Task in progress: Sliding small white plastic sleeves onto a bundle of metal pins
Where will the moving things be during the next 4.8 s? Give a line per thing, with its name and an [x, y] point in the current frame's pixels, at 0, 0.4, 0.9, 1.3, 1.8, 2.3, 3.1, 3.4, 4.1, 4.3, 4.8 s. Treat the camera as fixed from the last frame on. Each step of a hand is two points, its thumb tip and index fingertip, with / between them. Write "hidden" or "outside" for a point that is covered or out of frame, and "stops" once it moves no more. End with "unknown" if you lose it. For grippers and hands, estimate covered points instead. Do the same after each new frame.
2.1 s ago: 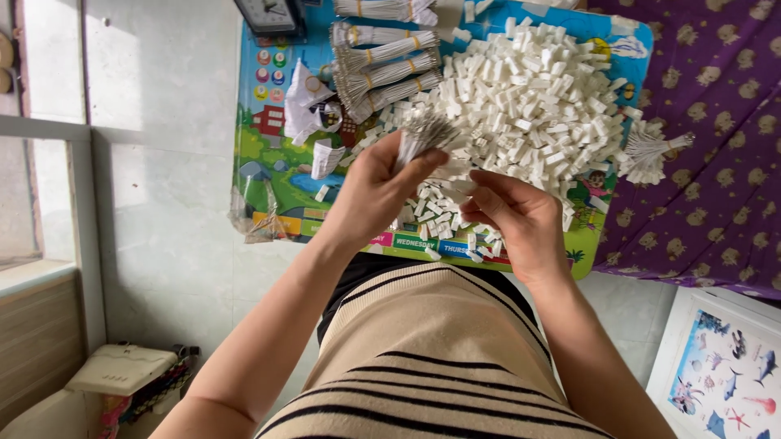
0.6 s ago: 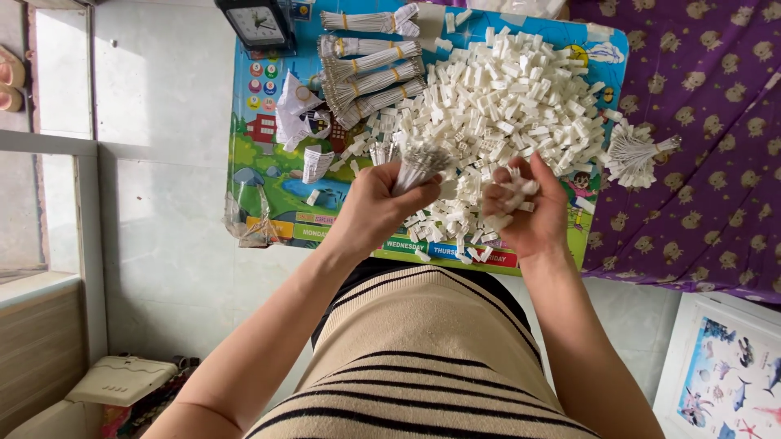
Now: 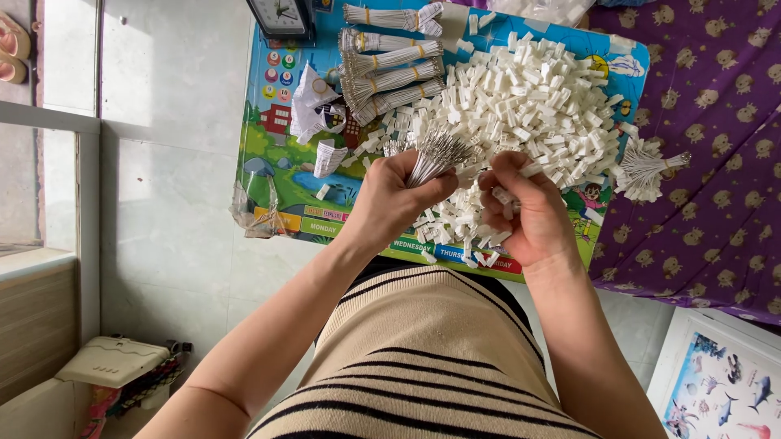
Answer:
bundle of white wires with metal pins: [434, 159] [423, 158] [436, 167] [442, 168] [437, 166] [421, 151] [431, 160] [433, 153] [428, 151] [430, 146] [419, 141]
handful of white plastic sleeves: [504, 201] [483, 191] [477, 205] [473, 209] [474, 210] [499, 203] [505, 209] [502, 212] [480, 219] [479, 215] [510, 203]
left hand: [460, 183]/[437, 201] [445, 181]/[429, 193] [441, 187]/[414, 197] [448, 185]/[426, 197] [450, 182]/[432, 199] [446, 177]/[434, 186] [437, 184]/[420, 197] [445, 178]/[425, 197] [449, 169]/[430, 191] [445, 163]/[436, 179] [442, 166]/[431, 179]
right hand: [499, 163]/[498, 166] [487, 162]/[474, 147] [474, 157]/[469, 178] [472, 166]/[468, 184] [479, 167]/[467, 182] [503, 160]/[481, 167] [492, 168]/[485, 157] [479, 170]/[472, 163] [482, 165]/[476, 153] [481, 160]/[476, 145] [510, 171]/[499, 157]

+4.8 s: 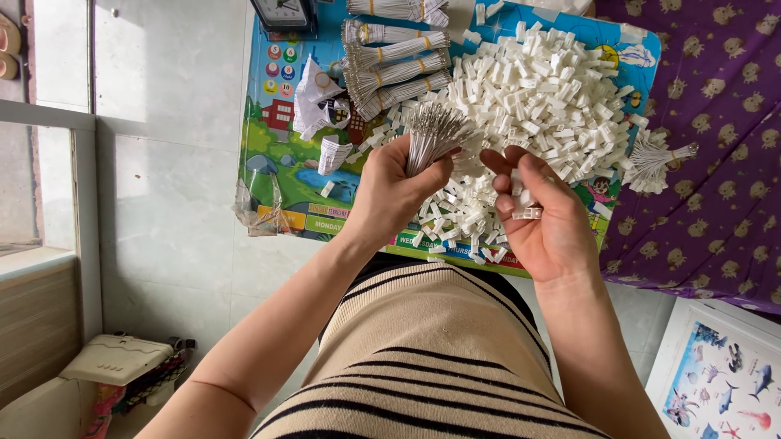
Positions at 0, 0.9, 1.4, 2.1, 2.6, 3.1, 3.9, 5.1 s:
bundle of white wires with metal pins: [431, 137] [438, 145] [441, 146] [459, 156] [457, 146] [437, 145] [454, 165] [458, 167]
handful of white plastic sleeves: [524, 199] [502, 207] [518, 184] [514, 184] [508, 184] [538, 204] [524, 202] [518, 210]
left hand: [455, 162]/[444, 175] [461, 170]/[441, 191] [454, 171]/[437, 190] [465, 178]/[455, 192] [464, 174]/[454, 185] [463, 166]/[450, 181] [464, 182]/[438, 196] [466, 188]/[434, 203]
right hand: [524, 166]/[512, 151] [501, 169]/[485, 169] [499, 190]/[505, 164] [485, 187]/[493, 163] [476, 186]/[483, 162] [525, 170]/[513, 148] [498, 172]/[494, 179] [517, 155]/[499, 177]

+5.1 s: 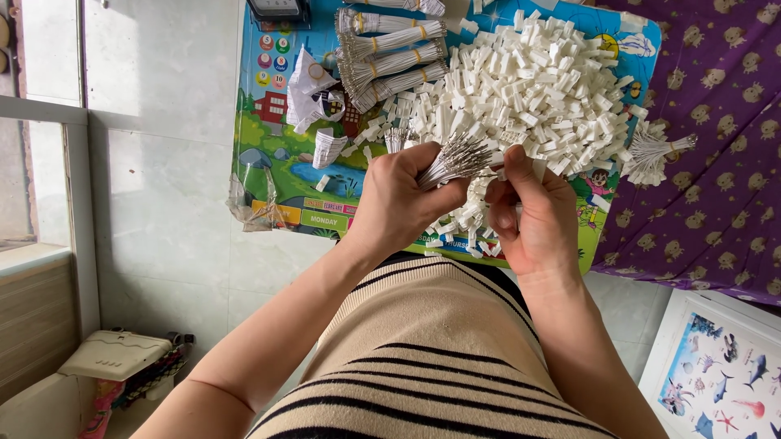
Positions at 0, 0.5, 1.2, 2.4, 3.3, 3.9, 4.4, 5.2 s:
bundle of white wires with metal pins: [454, 161] [458, 157] [458, 157] [452, 155] [442, 155] [452, 161] [450, 157] [443, 149]
handful of white plastic sleeves: [515, 205] [503, 207] [497, 208] [489, 213] [530, 210] [516, 218] [511, 217] [543, 196]
left hand: [462, 182]/[429, 198] [474, 179]/[434, 197] [472, 181]/[447, 198] [467, 172]/[456, 194] [461, 172]/[448, 189] [465, 183]/[432, 204] [465, 176]/[444, 202] [461, 171]/[451, 180]
right hand: [514, 148]/[496, 171] [518, 151]/[497, 178] [512, 155]/[490, 176] [509, 154]/[480, 166] [536, 155]/[523, 136] [519, 167]/[509, 153] [515, 163]/[508, 149] [556, 169]/[551, 150]

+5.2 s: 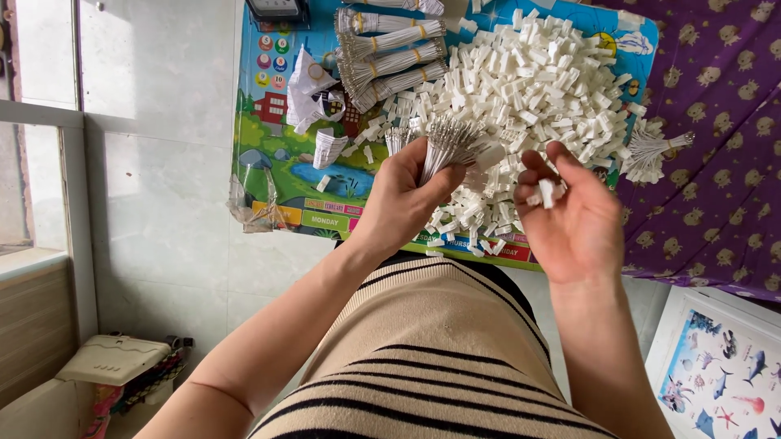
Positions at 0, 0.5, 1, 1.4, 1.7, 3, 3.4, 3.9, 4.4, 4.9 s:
bundle of white wires with metal pins: [447, 146] [455, 161] [469, 178] [468, 170] [471, 171] [473, 170] [460, 152] [457, 159] [454, 154] [463, 163]
handful of white plastic sleeves: [545, 193] [526, 195] [527, 215] [513, 221] [501, 221] [501, 215] [528, 198] [521, 210] [518, 200] [520, 195]
left hand: [465, 168]/[455, 177] [474, 186]/[452, 198] [469, 210]/[449, 212] [476, 203]/[450, 209] [483, 195]/[452, 207] [483, 190]/[468, 205] [487, 171]/[472, 184] [495, 187]/[479, 198] [488, 180]/[458, 201] [487, 193]/[447, 215]
right hand: [559, 165]/[553, 147] [547, 171]/[513, 180] [520, 170]/[516, 197] [503, 175]/[499, 200] [494, 179]/[492, 201] [503, 173]/[492, 196] [539, 170]/[520, 160] [522, 180]/[519, 170] [510, 197]/[497, 177] [510, 205]/[509, 186]

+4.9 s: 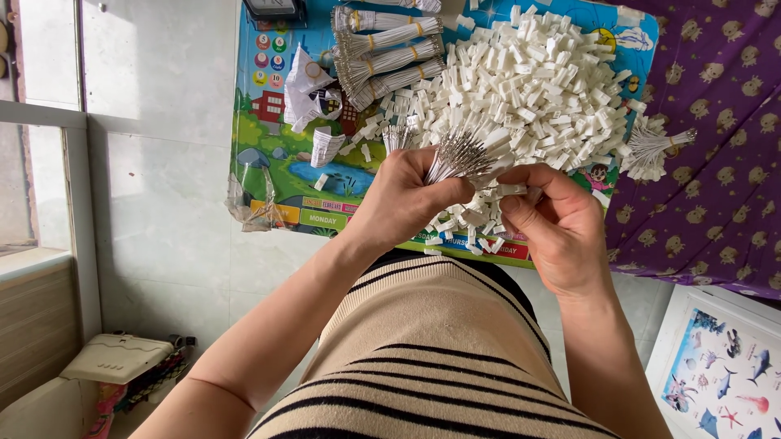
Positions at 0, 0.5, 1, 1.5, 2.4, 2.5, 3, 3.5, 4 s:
bundle of white wires with metal pins: [455, 159] [458, 163] [460, 162] [450, 159] [467, 169] [467, 166] [468, 166] [470, 164] [431, 127]
handful of white plastic sleeves: [515, 191] [509, 195] [506, 193] [522, 197] [522, 180] [521, 179] [523, 177] [512, 181] hidden
left hand: [480, 189]/[440, 211] [475, 200]/[439, 217] [481, 193]/[454, 214] [471, 186]/[445, 199] [484, 197]/[490, 202] [480, 194]/[478, 204] [482, 194]/[476, 211] [503, 190]/[504, 209] [448, 142]/[447, 159]
right hand: [504, 201]/[504, 182] [492, 202]/[493, 185] [494, 197]/[489, 179] [532, 188]/[525, 173] [529, 191]/[532, 160] [529, 192]/[532, 161] [530, 186]/[533, 160] [519, 187]/[528, 175] [562, 181]/[565, 167]

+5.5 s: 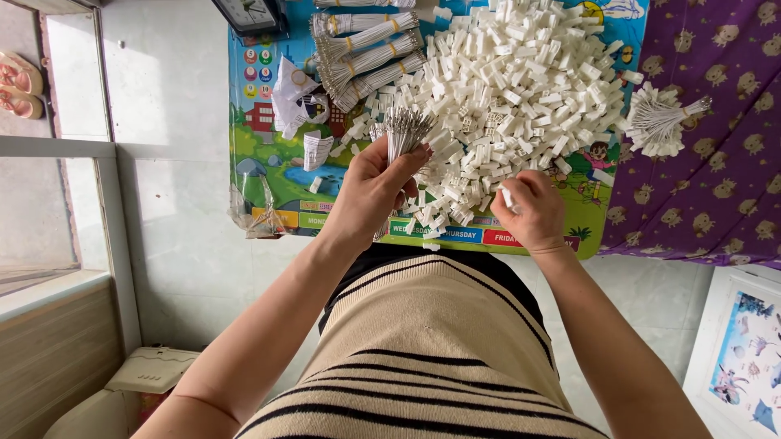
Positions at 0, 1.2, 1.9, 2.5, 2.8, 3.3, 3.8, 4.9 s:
handful of white plastic sleeves: [508, 198] [484, 187] [489, 191] [476, 190] [490, 176] [482, 198] [488, 197] [502, 191]
left hand: [421, 154]/[424, 160] [431, 169]/[417, 191] [422, 159]/[415, 172] [426, 156]/[418, 175] [433, 143]/[417, 171] [437, 170]/[420, 189] [418, 157]/[408, 183] [424, 168]/[408, 189]
right hand: [503, 190]/[505, 187] [466, 154]/[460, 152] [474, 166]/[462, 154] [463, 158]/[449, 151] [521, 133]/[478, 114] [464, 157]/[455, 150] [483, 168]/[456, 133] [502, 157]/[471, 135]

